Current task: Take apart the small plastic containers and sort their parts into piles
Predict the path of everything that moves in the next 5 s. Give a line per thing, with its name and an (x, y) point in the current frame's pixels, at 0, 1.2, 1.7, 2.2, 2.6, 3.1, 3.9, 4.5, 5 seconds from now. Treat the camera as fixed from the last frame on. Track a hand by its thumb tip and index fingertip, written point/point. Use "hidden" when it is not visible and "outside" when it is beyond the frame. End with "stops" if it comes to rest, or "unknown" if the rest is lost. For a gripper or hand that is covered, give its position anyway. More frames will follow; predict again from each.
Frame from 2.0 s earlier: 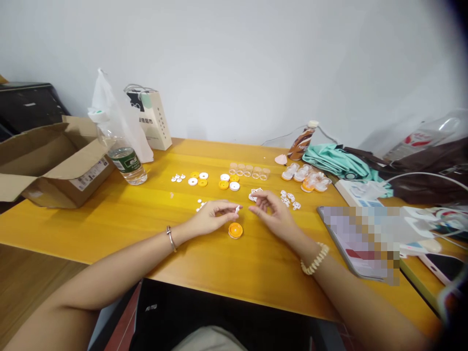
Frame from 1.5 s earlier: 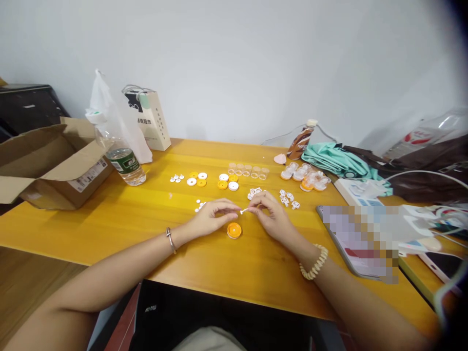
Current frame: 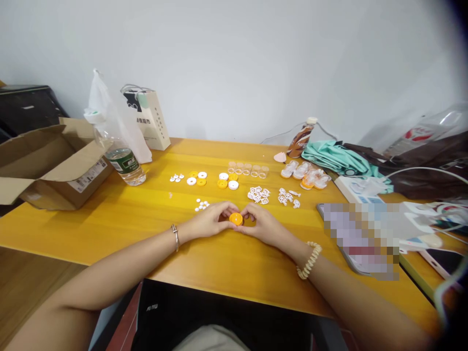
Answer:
orange plastic disc: (236, 218) (223, 176) stops
left hand: (238, 227)/(240, 216) (224, 176)/(225, 166) (236, 223)/(240, 219) (237, 223)/(240, 221) (234, 221)/(236, 221) (233, 220)/(237, 221) (234, 223)/(234, 222) stops

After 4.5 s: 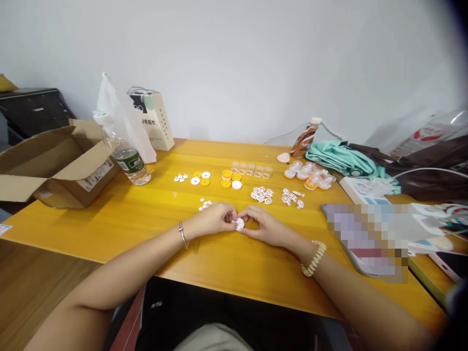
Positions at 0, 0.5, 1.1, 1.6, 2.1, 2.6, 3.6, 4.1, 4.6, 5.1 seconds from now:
tiny white plug: hidden hidden hidden hidden (221, 205) (208, 203) hidden hidden hidden hidden
left hand: (237, 226)/(235, 224) (236, 226)/(236, 224) (237, 225)/(236, 225) (236, 227)/(235, 224) (221, 208)/(221, 207) (207, 205)/(211, 205) (241, 226)/(243, 225) (243, 226)/(245, 225) (244, 225)/(242, 224) (236, 214)/(235, 213)

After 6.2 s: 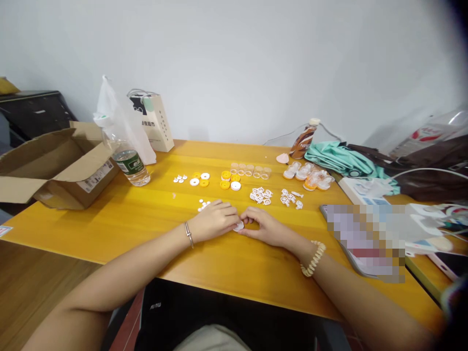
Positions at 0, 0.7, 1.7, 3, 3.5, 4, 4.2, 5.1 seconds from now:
left hand: (239, 225)/(236, 222) (239, 224)/(233, 224) (237, 226)/(239, 224) (236, 225)/(237, 224) (237, 222)/(236, 220) (236, 215)/(233, 214) (226, 207)/(224, 206) (173, 196)/(168, 196)

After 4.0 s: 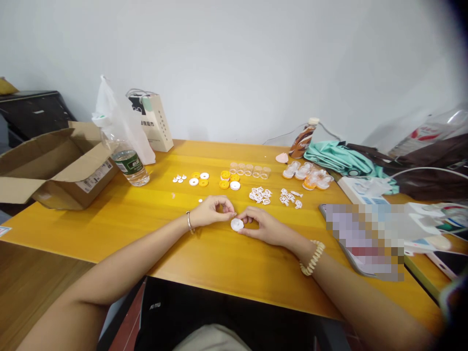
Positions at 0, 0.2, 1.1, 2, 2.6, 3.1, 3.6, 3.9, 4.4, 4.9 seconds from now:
white plastic disc: (237, 224) (237, 225) (237, 224) (240, 223) (196, 173) stops
small white round cap: hidden hidden hidden hidden (237, 225) (237, 225) (237, 225) (238, 224) (235, 216) (175, 180)
orange container base: (308, 186) (308, 186) (308, 186) (308, 186) (308, 186) (308, 186) (308, 183) (307, 183) (308, 180) (246, 213)
left hand: (235, 215)/(232, 214) (226, 206)/(223, 206) (172, 196)/(167, 196) (235, 228)/(237, 227) (196, 176)/(196, 178) (196, 176)/(195, 177) (215, 188)/(218, 187) (238, 225)/(242, 222) (233, 216)/(235, 217) (173, 182)/(173, 183)
right hand: (240, 230)/(236, 223) (240, 230)/(237, 223) (240, 230)/(237, 224) (240, 229)/(239, 222) (241, 216)/(241, 210) (245, 210)/(243, 210) (303, 179)/(308, 167) (304, 184)/(308, 174) (304, 179)/(306, 170) (250, 211)/(247, 199)

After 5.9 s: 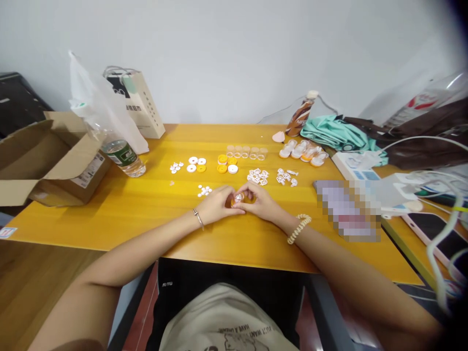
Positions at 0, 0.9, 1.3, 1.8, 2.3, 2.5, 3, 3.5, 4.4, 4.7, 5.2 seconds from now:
orange container base: (235, 202) (238, 193) stops
clear plastic dome cover: (238, 198) (240, 187) (240, 189) (241, 188) (241, 186) (242, 186) (241, 186) (241, 186) (241, 182) (274, 150) (274, 148)
left hand: (245, 211)/(236, 200) (242, 204)/(237, 196) (243, 205)/(237, 199) (239, 204)/(240, 197) (236, 202)/(241, 193) (236, 201)/(242, 192) (237, 202)/(243, 192) (236, 202)/(242, 192) (238, 202)/(243, 193) stops
right hand: (236, 205)/(239, 197) (234, 201)/(240, 198) (237, 201)/(239, 201) (238, 200)/(237, 192) (238, 201)/(238, 189) (237, 199)/(240, 189) (237, 200)/(239, 187) (237, 199)/(240, 189) (244, 195)/(242, 189) (273, 158)/(278, 151) (270, 155)/(273, 151)

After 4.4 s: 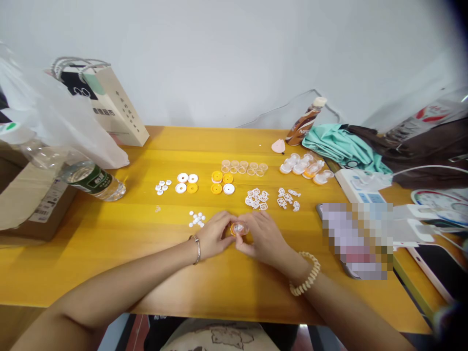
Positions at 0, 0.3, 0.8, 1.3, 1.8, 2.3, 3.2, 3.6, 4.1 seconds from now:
orange container base: (236, 230) (237, 230) (236, 230) (237, 230) (233, 230) (236, 232) (236, 242) stops
clear plastic dome cover: (239, 228) (278, 182) (275, 170) (270, 172) stops
right hand: (241, 231)/(239, 224) (274, 185)/(280, 175) (269, 173)/(272, 167) (251, 217)/(248, 211) (237, 232)/(234, 232) (239, 226)/(238, 227) (236, 230)/(237, 238) (237, 226)/(232, 224) (237, 229)/(229, 228)

